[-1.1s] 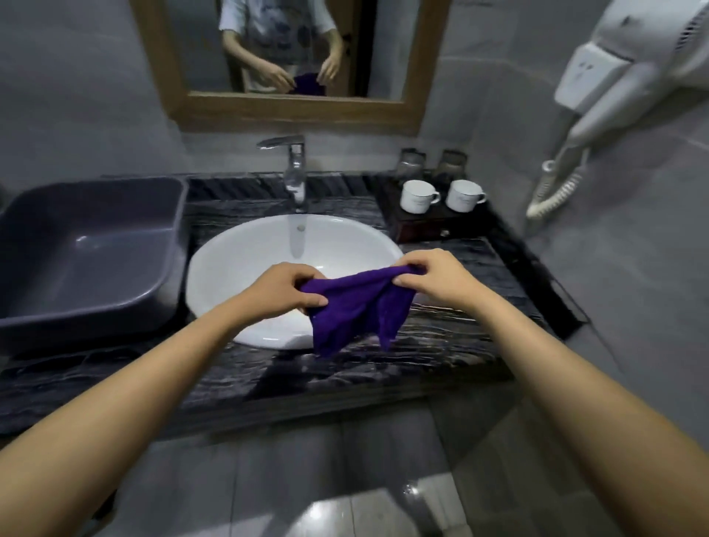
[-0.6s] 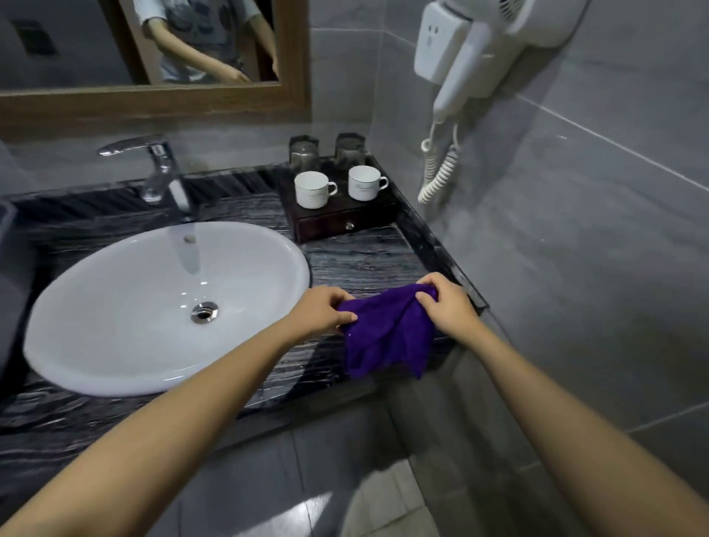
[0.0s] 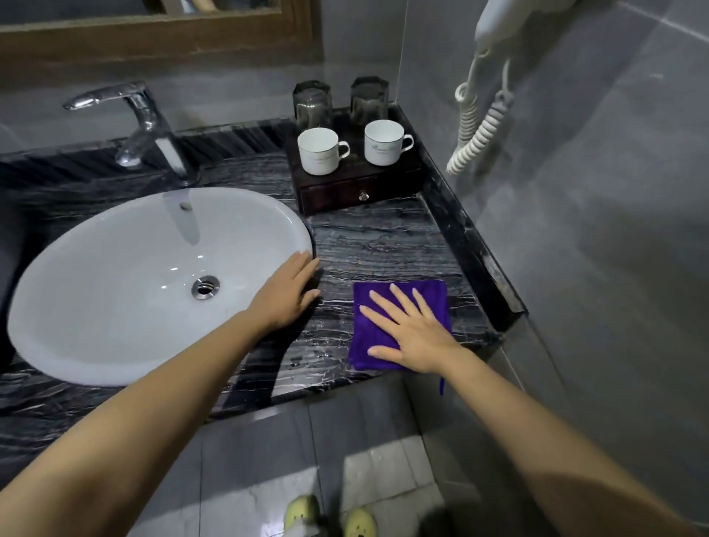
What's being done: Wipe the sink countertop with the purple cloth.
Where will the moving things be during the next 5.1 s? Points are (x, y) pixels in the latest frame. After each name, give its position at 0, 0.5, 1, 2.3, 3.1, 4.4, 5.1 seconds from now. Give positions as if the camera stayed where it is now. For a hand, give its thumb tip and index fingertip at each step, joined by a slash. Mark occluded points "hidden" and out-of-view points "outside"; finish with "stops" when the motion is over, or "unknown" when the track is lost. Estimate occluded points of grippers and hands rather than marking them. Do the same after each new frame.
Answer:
purple cloth: (399, 323) (380, 324) (369, 260) (409, 318) (405, 242) (349, 280) (295, 365)
left hand: (319, 292)/(311, 263) (316, 283)/(306, 256) (316, 285)/(305, 254) (308, 304)/(296, 269) (312, 304)/(298, 268) (262, 338)/(264, 293) (144, 383)/(161, 333)
right hand: (370, 350)/(362, 304) (344, 338)/(340, 309) (343, 255)/(336, 235) (379, 324)/(377, 292) (387, 230)/(395, 211) (325, 279)/(317, 255) (259, 361)/(285, 329)

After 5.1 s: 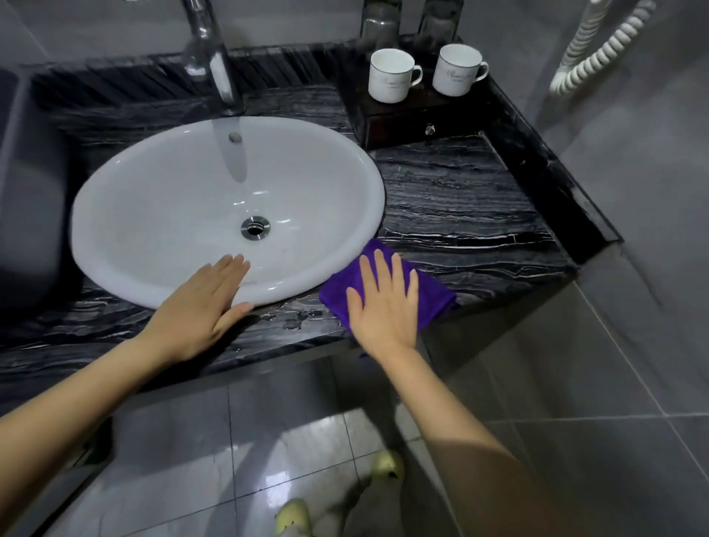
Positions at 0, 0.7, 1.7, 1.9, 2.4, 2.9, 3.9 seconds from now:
purple cloth: (385, 293) (259, 345) (154, 365) (162, 359) (140, 364) (154, 337) (36, 361)
left hand: (251, 303)/(244, 260) (178, 313)/(179, 277) (125, 332)/(136, 300) (134, 337)/(134, 298) (89, 322)/(95, 316) (86, 341)/(75, 331) outside
right hand: (352, 288)/(369, 260) (217, 355)/(254, 318) (168, 352)/(172, 324) (193, 347)/(194, 316) (188, 334)/(184, 325) (193, 317)/(194, 310) (97, 355)/(79, 347)

